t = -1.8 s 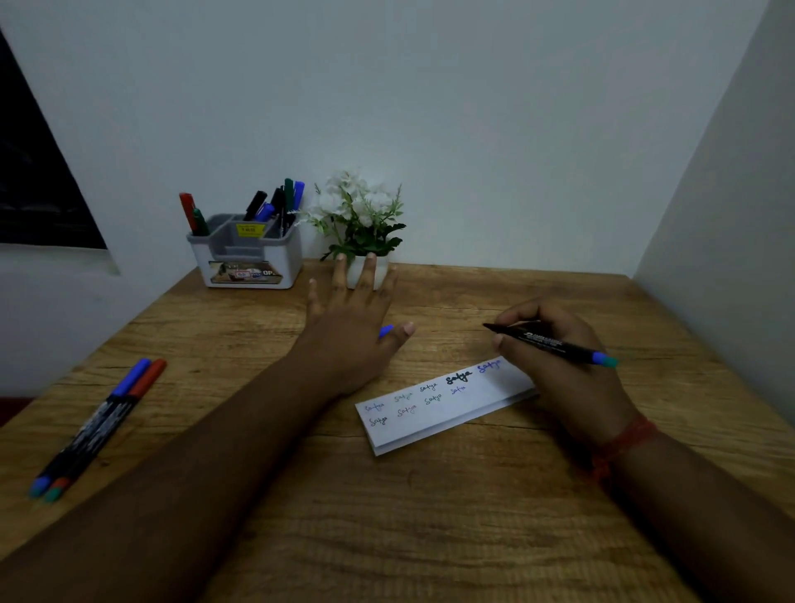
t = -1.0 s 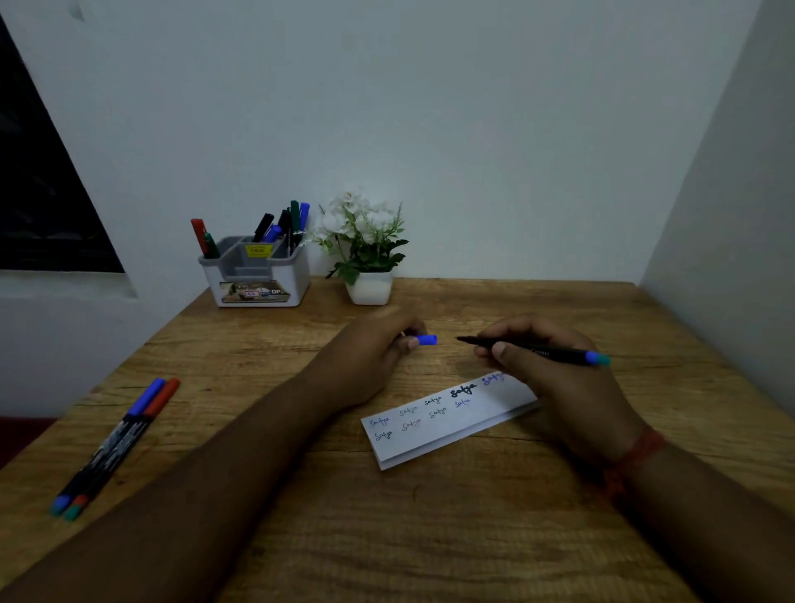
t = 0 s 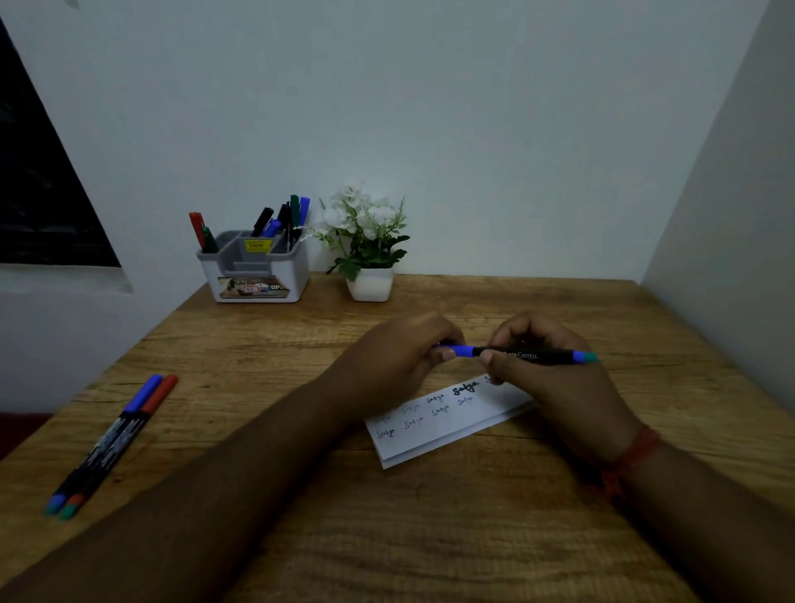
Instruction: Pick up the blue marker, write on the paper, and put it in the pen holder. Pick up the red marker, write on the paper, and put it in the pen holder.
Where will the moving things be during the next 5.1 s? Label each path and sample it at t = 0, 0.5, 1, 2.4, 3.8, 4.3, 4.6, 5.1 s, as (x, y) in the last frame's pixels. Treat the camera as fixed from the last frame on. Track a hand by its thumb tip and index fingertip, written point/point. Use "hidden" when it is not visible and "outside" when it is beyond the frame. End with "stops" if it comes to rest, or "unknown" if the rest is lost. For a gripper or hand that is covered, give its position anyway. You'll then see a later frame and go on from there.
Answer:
blue marker with black barrel: (522, 356) (530, 322) (404, 292) (212, 237) stops
red marker with black barrel: (119, 446) (119, 446) (119, 446) (119, 446) (255, 429) (350, 355) (433, 330) (445, 330)
blue marker cap: (461, 352) (477, 336) (400, 338) hidden hidden hidden hidden hidden
red marker cap: (160, 393) (160, 393) (160, 393) hidden (228, 397) (312, 338) hidden hidden
left hand: (453, 349)/(463, 344) (472, 337)/(479, 327) (335, 306)/(313, 237) (190, 324)/(163, 275) (238, 403)/(246, 392) (307, 329)/(315, 329) (394, 305)/(402, 328) (401, 315)/(406, 341)
right hand: (485, 356)/(493, 353) (503, 318)/(496, 331) (395, 320)/(400, 309) (232, 204)/(219, 189) (374, 367)/(356, 354) (360, 372)/(351, 332) (396, 315)/(401, 319) (408, 318)/(416, 331)

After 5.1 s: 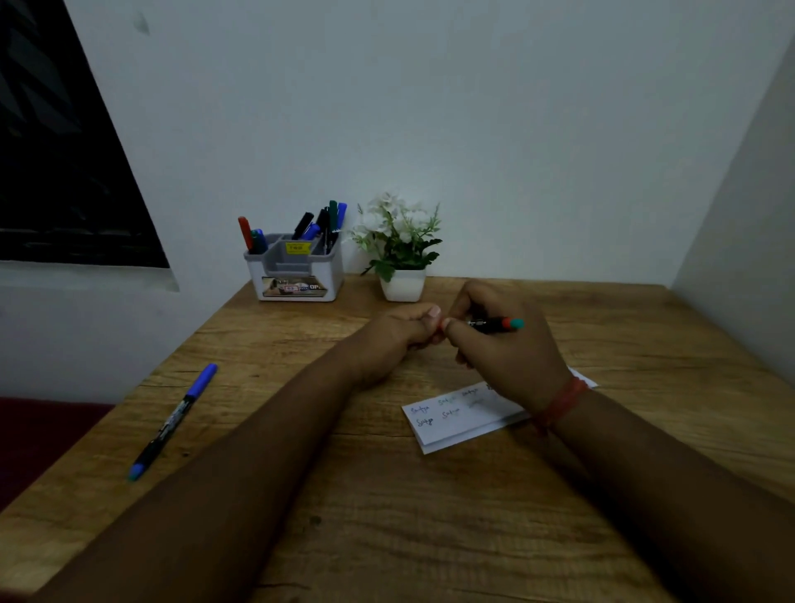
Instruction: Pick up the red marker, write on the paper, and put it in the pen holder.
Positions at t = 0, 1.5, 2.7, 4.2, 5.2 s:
red marker with black barrel: (487, 324) (560, 298) (582, 373) (589, 365) (632, 335)
left hand: (439, 313)/(443, 338) (455, 328)/(428, 269) (466, 347)/(448, 289) (466, 349)/(449, 290) (454, 336)/(438, 284)
right hand: (448, 315)/(456, 326) (506, 305)/(510, 295) (525, 391)/(532, 389) (538, 385)/(542, 386) (560, 329)/(566, 328)

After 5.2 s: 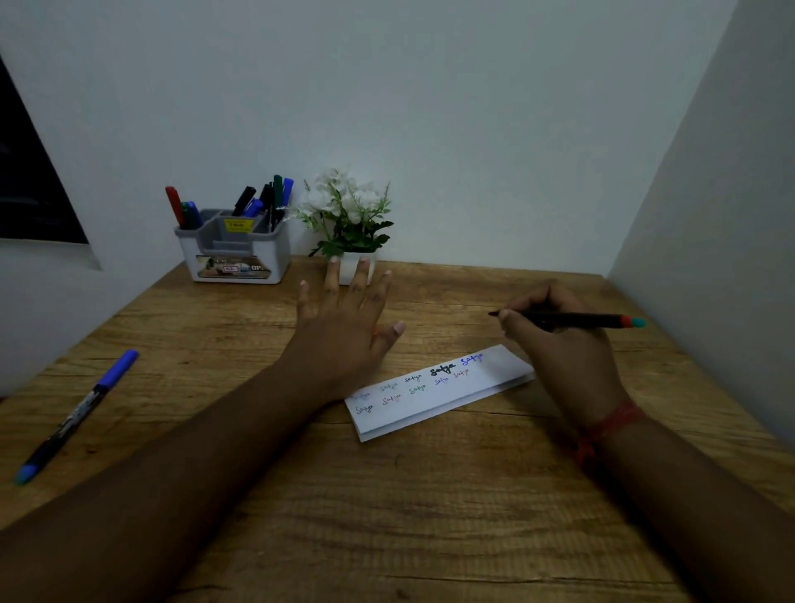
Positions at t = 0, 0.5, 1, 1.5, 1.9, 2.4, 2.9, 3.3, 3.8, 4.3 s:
red marker with black barrel: (568, 320) (502, 317) (494, 319) (492, 320) (485, 322) (483, 314) (456, 281) (340, 252) (210, 185) (192, 202)
red marker cap: (381, 334) (372, 334) (393, 320) (408, 323) (415, 326) (421, 325) (438, 328) (369, 303) hidden hidden
left hand: (400, 321)/(386, 267) (378, 334)/(377, 308) (384, 315)/(394, 312) (399, 319)/(407, 314) (408, 322)/(416, 319) (413, 325)/(423, 326) (393, 311)/(375, 248) (289, 283)/(263, 224) (161, 301)/(128, 240) (167, 306)/(141, 249)
right hand: (503, 313)/(509, 313) (464, 310)/(457, 299) (451, 318)/(447, 313) (450, 318)/(447, 315) (442, 322)/(450, 321) (430, 319)/(440, 326) (440, 289)/(435, 297) (351, 269)/(351, 278) (231, 183)/(244, 188) (208, 187)/(193, 183)

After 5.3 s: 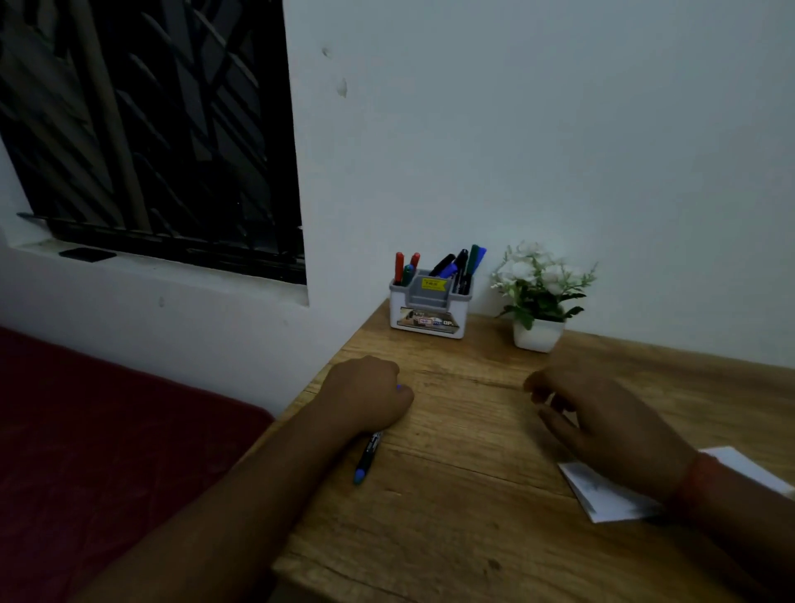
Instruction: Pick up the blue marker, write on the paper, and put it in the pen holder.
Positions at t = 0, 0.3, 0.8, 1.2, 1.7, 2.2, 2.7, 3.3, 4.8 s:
blue marker with black barrel: (370, 448) (469, 429) (687, 436) (771, 461) (776, 411) outside outside outside outside
blue marker cap: hidden (471, 390) (628, 393) (577, 362) (606, 401) (637, 406) stops
left hand: (408, 380)/(388, 392) (472, 355)/(466, 380) (603, 374)/(616, 390) (547, 346)/(561, 353) (579, 401)/(578, 396) (631, 386)/(601, 320) (633, 407)/(612, 342) stops
right hand: (536, 409)/(519, 391) (596, 448)/(568, 414) (644, 429)/(637, 416) (685, 429)/(682, 440) (706, 392)/(710, 394) (753, 377)/(764, 367) (737, 467)/(740, 464) (732, 466)/(738, 469) (749, 463)/(751, 467)

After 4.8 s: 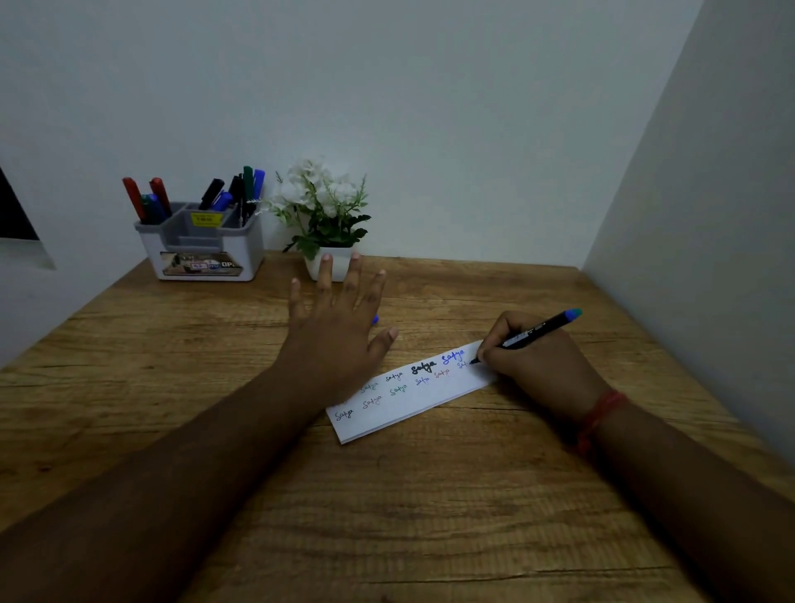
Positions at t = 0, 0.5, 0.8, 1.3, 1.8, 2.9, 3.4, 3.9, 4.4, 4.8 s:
blue marker with black barrel: (529, 336) (530, 333) (551, 323) (577, 309) (484, 289) (458, 298) (453, 286) (375, 270) (180, 158) (192, 180)
blue marker cap: (374, 321) (374, 321) (374, 321) (374, 321) (369, 319) (402, 300) (409, 293) (361, 302) (184, 160) hidden
left hand: (394, 324)/(379, 264) (395, 325)/(379, 266) (395, 326)/(380, 266) (385, 311)/(367, 257) (358, 323)/(355, 317) (392, 310)/(396, 297) (397, 304)/(401, 293) (328, 281)/(297, 215) (228, 305)/(192, 242) (232, 303)/(201, 237)
right hand: (487, 351)/(487, 354) (488, 350)/(487, 353) (502, 336)/(501, 339) (519, 304)/(527, 298) (448, 292)/(451, 285) (440, 300)/(443, 298) (433, 279)/(429, 290) (365, 303)/(365, 277) (228, 174)/(229, 168) (222, 143)/(214, 145)

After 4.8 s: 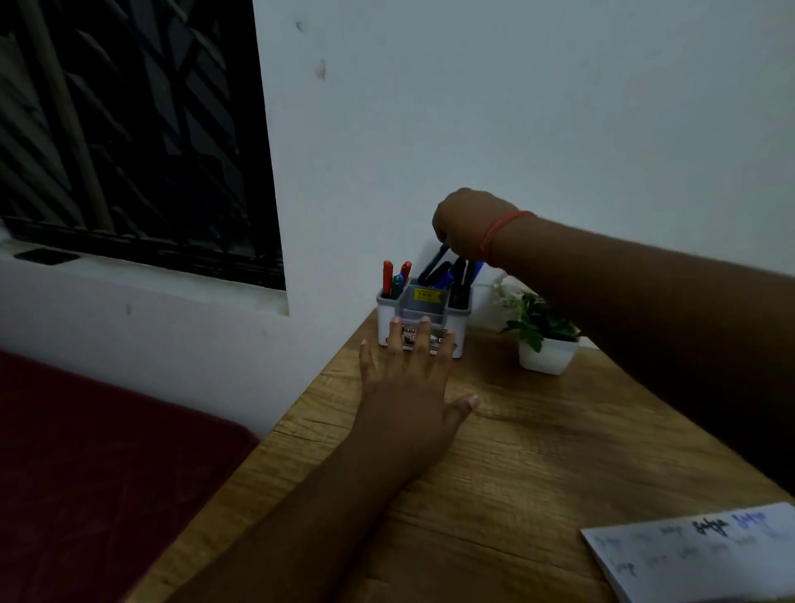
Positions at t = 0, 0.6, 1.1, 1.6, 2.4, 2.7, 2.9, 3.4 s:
blue marker with black barrel: (434, 264) (425, 264) hidden hidden (507, 284) stops
folded white paper with writing: (702, 557) (702, 557) (702, 557) (702, 557) (702, 557) (702, 557) (697, 552) (683, 534)
left hand: (480, 395)/(451, 323) (477, 393)/(451, 325) (478, 393)/(453, 326) (488, 401)/(465, 330) (687, 465)/(632, 366) (687, 480)/(627, 374) (693, 517)/(631, 397) (654, 554)/(616, 465)
right hand: (463, 232)/(451, 232) (452, 237)/(439, 238) (433, 265)/(418, 259) (464, 248)/(445, 212) (791, 503)/(782, 393) outside outside/(775, 442) outside/(766, 513)

